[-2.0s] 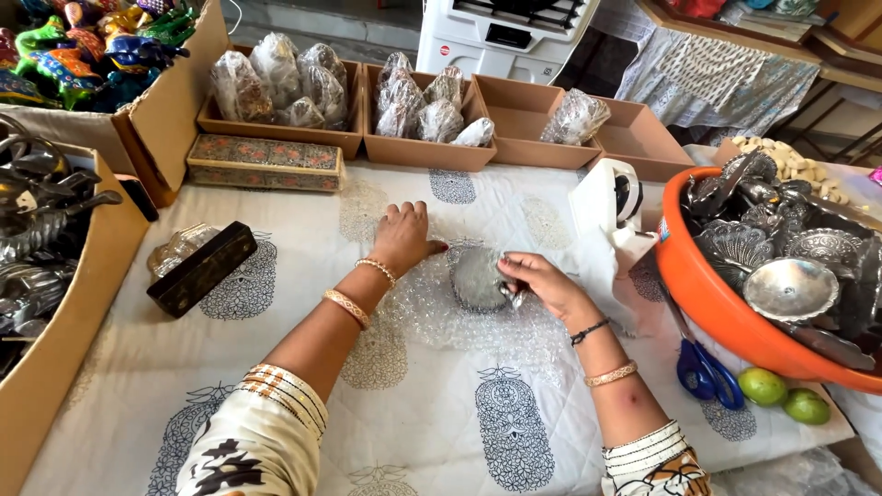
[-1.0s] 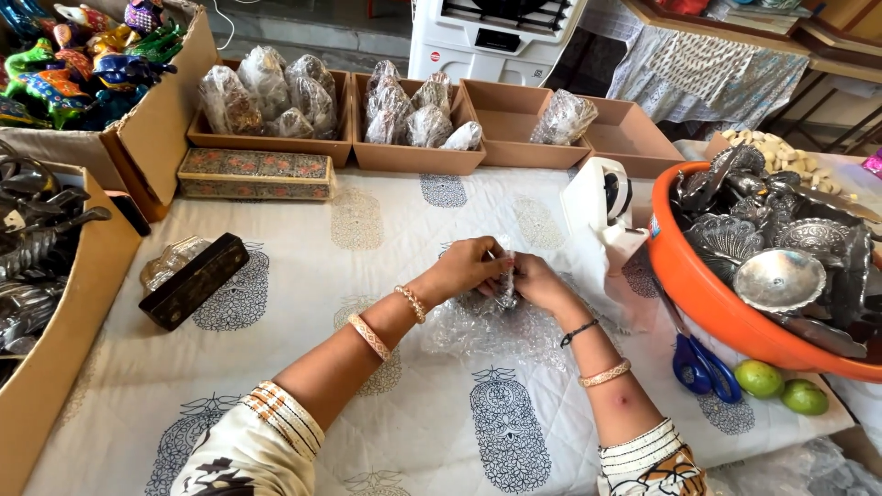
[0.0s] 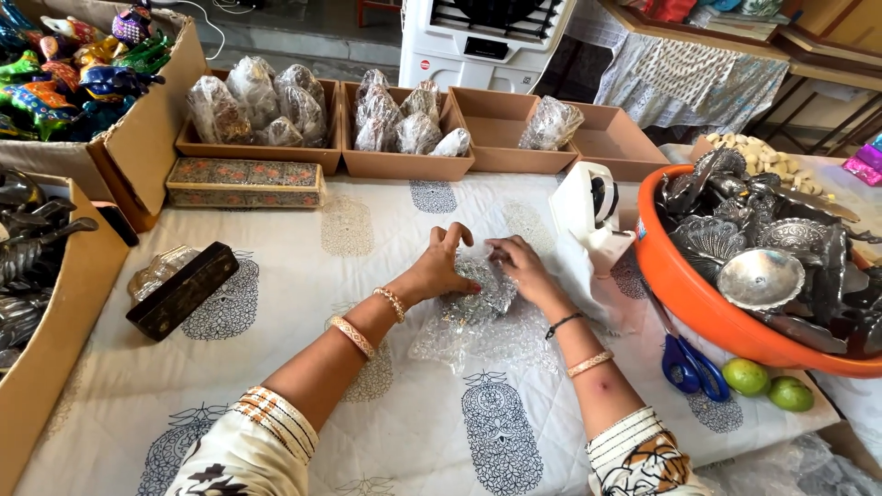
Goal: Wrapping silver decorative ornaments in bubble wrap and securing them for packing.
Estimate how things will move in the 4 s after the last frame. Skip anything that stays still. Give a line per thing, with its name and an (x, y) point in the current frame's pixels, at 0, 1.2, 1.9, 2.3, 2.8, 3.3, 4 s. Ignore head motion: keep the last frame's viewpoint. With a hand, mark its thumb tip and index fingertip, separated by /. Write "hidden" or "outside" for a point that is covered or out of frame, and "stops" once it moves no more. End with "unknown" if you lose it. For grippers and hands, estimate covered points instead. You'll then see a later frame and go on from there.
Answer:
round silver ornament: (478, 292) (479, 289) (475, 294) (476, 307) (472, 297) (470, 290) (448, 265)
clear bubble wrap sheet: (482, 314) (485, 311) (482, 314) (482, 322) (479, 310) (474, 301) (452, 270)
left hand: (480, 292)/(472, 243) (480, 274)/(470, 254) (472, 269)/(478, 264) (482, 277)/(478, 259) (477, 272)/(468, 269) (477, 260)/(465, 258) (453, 244)/(442, 238)
right hand: (501, 262)/(489, 244) (508, 251)/(503, 245) (499, 283)/(490, 277) (493, 287)/(493, 265) (488, 280)/(484, 274) (483, 268)/(481, 263) (444, 303)/(446, 290)

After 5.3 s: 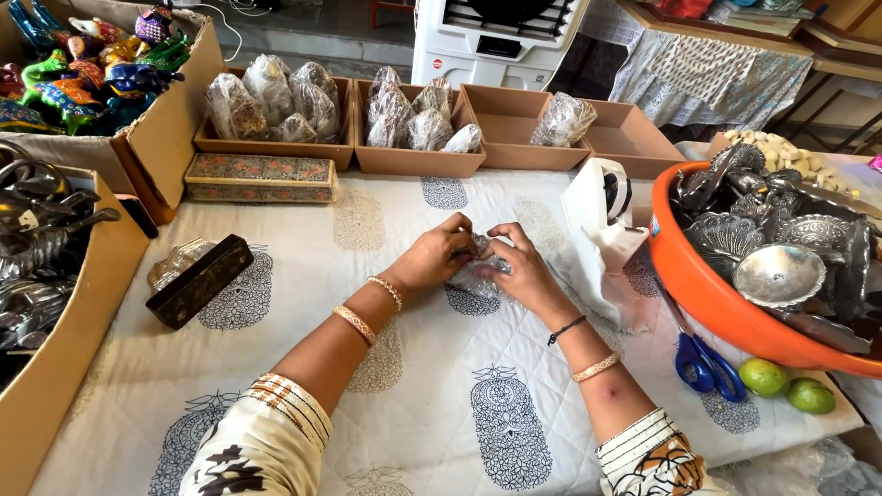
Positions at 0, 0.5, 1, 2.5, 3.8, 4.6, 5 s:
right hand: (476, 280)/(486, 259) (491, 263)/(490, 234) (494, 259)/(497, 245) (499, 276)/(490, 259) (493, 306)/(485, 275) (481, 271)/(480, 260) (482, 269)/(473, 238)

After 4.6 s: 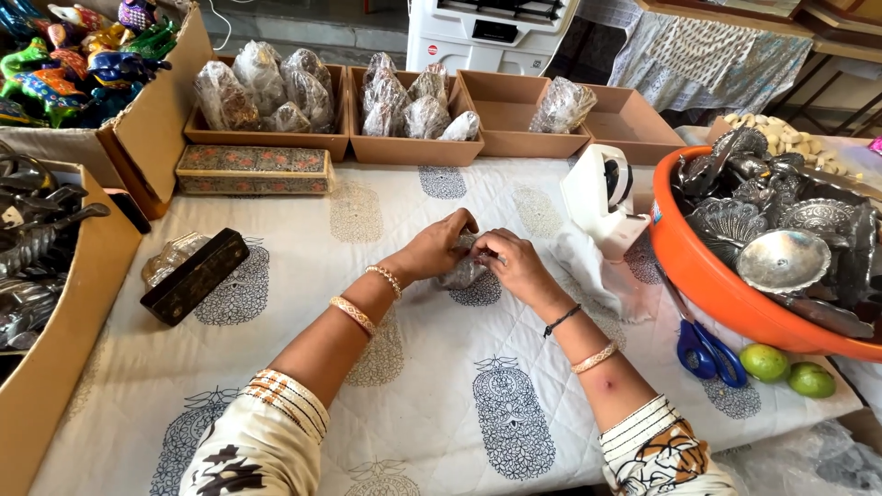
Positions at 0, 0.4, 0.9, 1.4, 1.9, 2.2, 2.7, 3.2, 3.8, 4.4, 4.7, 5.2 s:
round silver ornament: (464, 265) (466, 262) (471, 261) (473, 255) (480, 253) (478, 249) (482, 250) (482, 249) (479, 247) (472, 248) stops
clear bubble wrap sheet: (464, 266) (466, 263) (471, 262) (473, 258) (480, 254) (478, 251) (484, 252) (483, 251) (481, 247) (472, 248) stops
left hand: (468, 255)/(471, 230) (464, 254)/(465, 229) (461, 255)/(467, 238) (471, 250)/(471, 237) (480, 266)/(480, 237) (477, 259)/(473, 219) (481, 253)/(477, 221) (482, 251)/(475, 220) (483, 267)/(478, 218) (479, 267)/(476, 219) (468, 263)/(476, 220) (477, 261)/(476, 220)
right hand: (480, 261)/(479, 251) (481, 260)/(472, 229) (478, 264)/(480, 238) (481, 255)/(484, 248) (481, 255)/(489, 234) (482, 255)/(490, 243) (517, 224)/(500, 231) (487, 269)/(499, 241) (491, 258)/(501, 242) (483, 263)/(489, 255) (484, 257)/(488, 252) (482, 255)/(482, 247)

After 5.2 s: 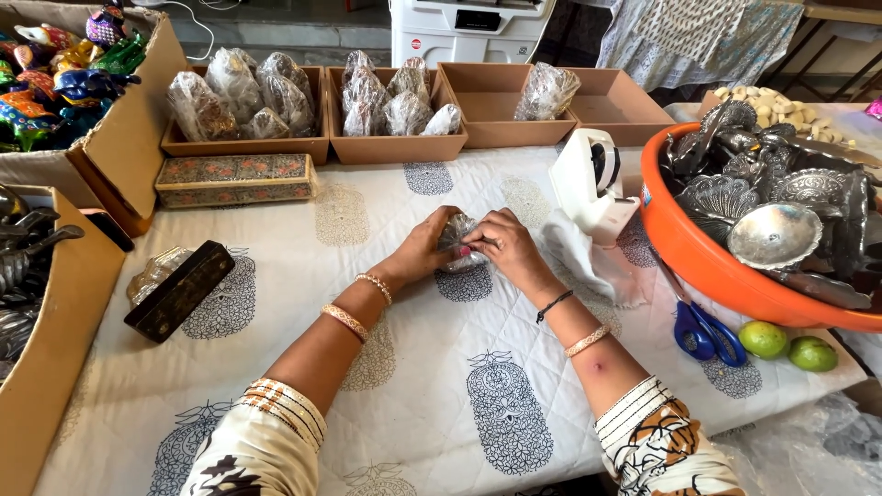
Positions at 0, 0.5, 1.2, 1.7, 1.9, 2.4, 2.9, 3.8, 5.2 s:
strip of clear tape: hidden hidden hidden hidden hidden hidden (618, 188) (614, 215) (491, 241)
left hand: (465, 255)/(460, 214) (462, 240)/(460, 215) (474, 249)/(459, 221) (471, 249)/(452, 225) (467, 249)/(449, 226) (460, 249)/(444, 240) (458, 248)/(446, 238) stops
right hand: (468, 248)/(468, 240) (468, 241)/(468, 227) (489, 219)/(480, 223) (486, 243)/(487, 233) (494, 232)/(498, 224) (618, 185)/(626, 190) (628, 185)/(634, 185) (615, 222)/(618, 219) (495, 241)/(495, 242)

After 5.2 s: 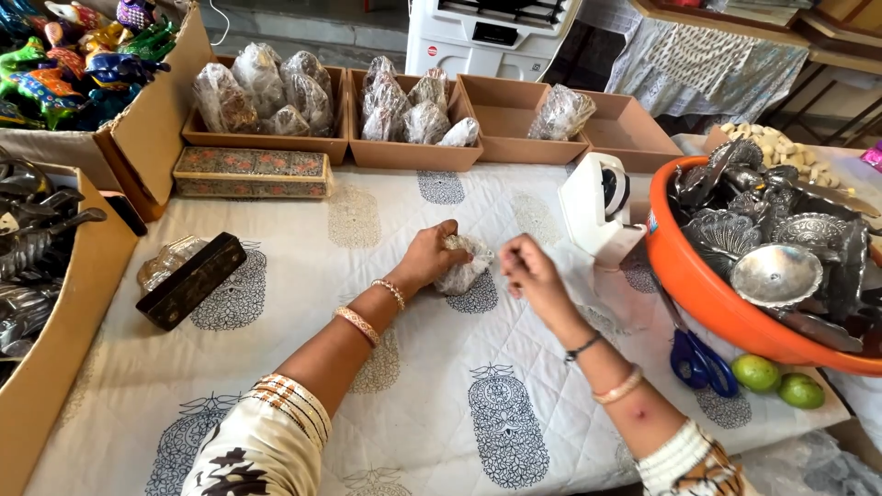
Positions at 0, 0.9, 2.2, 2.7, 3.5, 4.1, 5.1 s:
strip of clear tape: (502, 255) (472, 251) hidden hidden hidden hidden hidden
right hand: (506, 255)/(506, 257) (477, 260)/(481, 247) (475, 253)/(467, 245) (476, 252)/(472, 239) (463, 265)/(467, 230) (466, 259)/(464, 241) (466, 244)/(476, 230)

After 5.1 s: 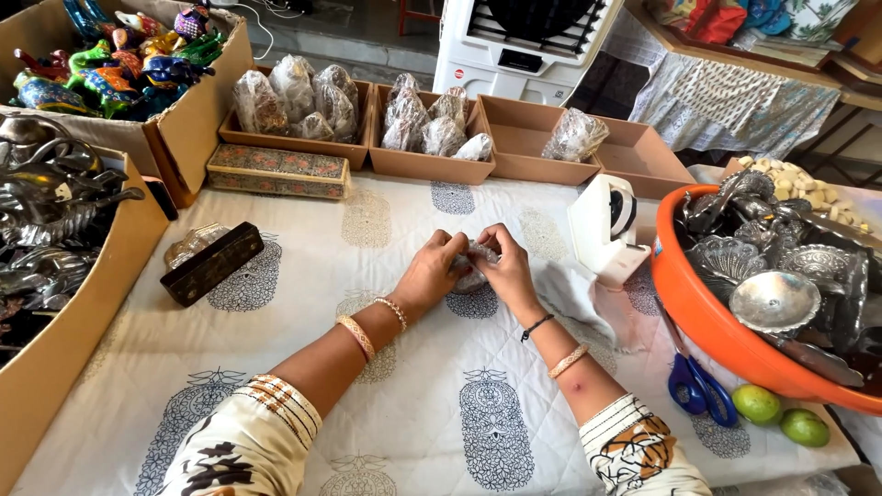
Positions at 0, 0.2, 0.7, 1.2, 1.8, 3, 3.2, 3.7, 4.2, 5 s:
strip of clear tape: hidden hidden hidden (623, 236) (630, 250) (627, 261) (625, 261) (625, 262) (469, 263) hidden
right hand: (473, 255)/(483, 242) (470, 253)/(481, 241) (634, 220)/(636, 224) (628, 235)/(637, 238) (635, 257)/(641, 250) (622, 268)/(627, 267) (622, 268)/(626, 267) (618, 269)/(623, 269) (471, 268)/(476, 265) (467, 263)/(474, 258)

